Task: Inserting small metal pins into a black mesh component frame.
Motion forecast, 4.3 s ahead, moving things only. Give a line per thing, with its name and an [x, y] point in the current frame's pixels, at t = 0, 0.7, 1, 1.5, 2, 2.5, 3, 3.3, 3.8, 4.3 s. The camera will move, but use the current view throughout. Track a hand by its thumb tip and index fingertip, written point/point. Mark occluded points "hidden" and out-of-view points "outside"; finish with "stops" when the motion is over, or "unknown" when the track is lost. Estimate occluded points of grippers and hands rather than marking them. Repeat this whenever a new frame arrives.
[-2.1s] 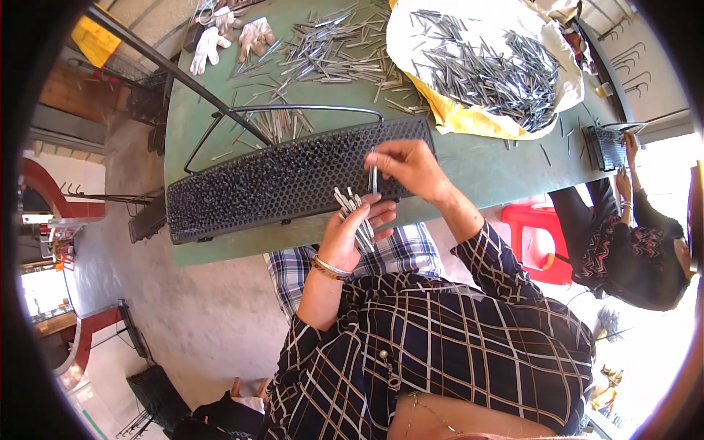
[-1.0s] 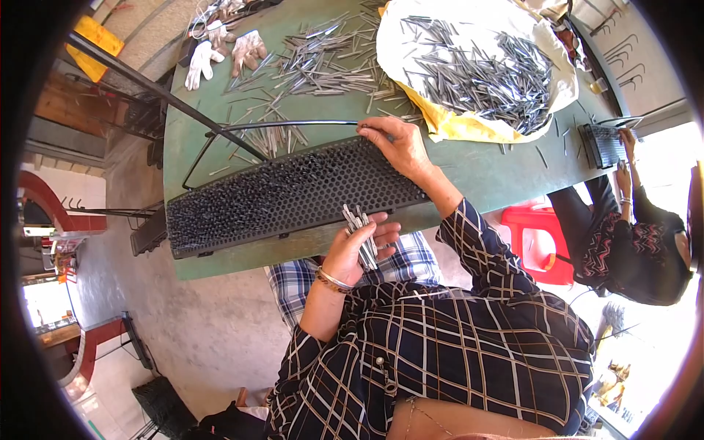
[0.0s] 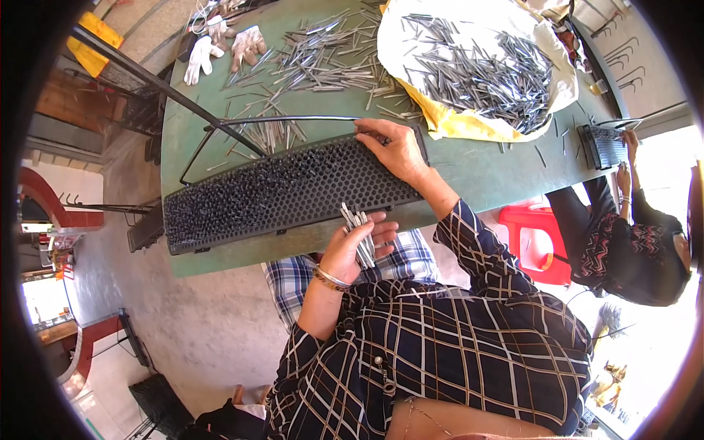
few metal pins: hidden hidden hidden [366, 205] [368, 154] hidden hidden hidden hidden hidden
left hand: [371, 222]/[383, 215] [366, 216]/[378, 209] [366, 216]/[378, 211] [366, 213]/[377, 209] [362, 209]/[373, 209] [367, 217]/[376, 216] stops
right hand: [361, 138]/[360, 124] [361, 143]/[358, 131] [360, 187]/[360, 181] [362, 196]/[363, 194] [370, 142]/[371, 139] [359, 133]/[359, 125] [355, 141]/[354, 133] [358, 144]/[357, 136] [358, 154]/[361, 150] [365, 146]/[366, 142]

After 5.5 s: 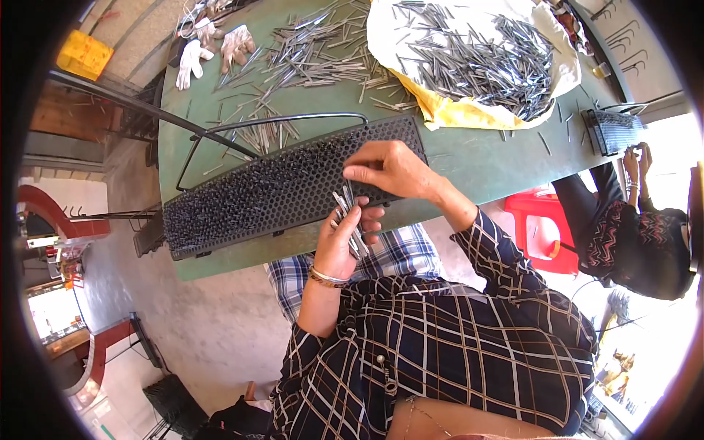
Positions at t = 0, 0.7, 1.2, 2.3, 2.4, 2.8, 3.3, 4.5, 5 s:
few metal pins: hidden hidden hidden hidden hidden hidden hidden [365, 201] [365, 127]
left hand: [355, 208]/[365, 200] [365, 216]/[375, 210] [360, 216]/[370, 208] [365, 215]/[377, 208] stops
right hand: [352, 174]/[353, 165] [345, 133]/[347, 119] [348, 152]/[351, 141] [355, 139]/[357, 126] [356, 139]/[357, 126] [354, 139]/[352, 126] [356, 128]/[355, 121] [361, 191]/[358, 181] [367, 118]/[369, 112]

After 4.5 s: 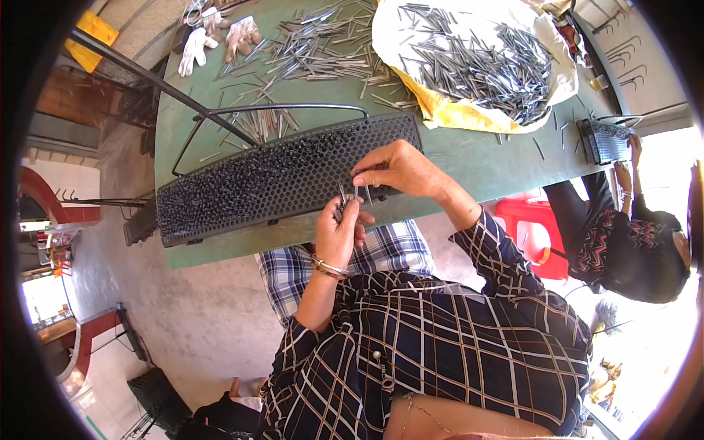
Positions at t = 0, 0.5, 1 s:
bundle of metal pins: [348, 214] [356, 221] [358, 224]
few metal pins: [363, 192] [367, 121] hidden
left hand: [355, 200]/[362, 203] [364, 206]/[376, 203] [363, 209]/[374, 202]
right hand: [360, 182]/[357, 173] [370, 112]/[372, 107] [369, 121]/[370, 114]

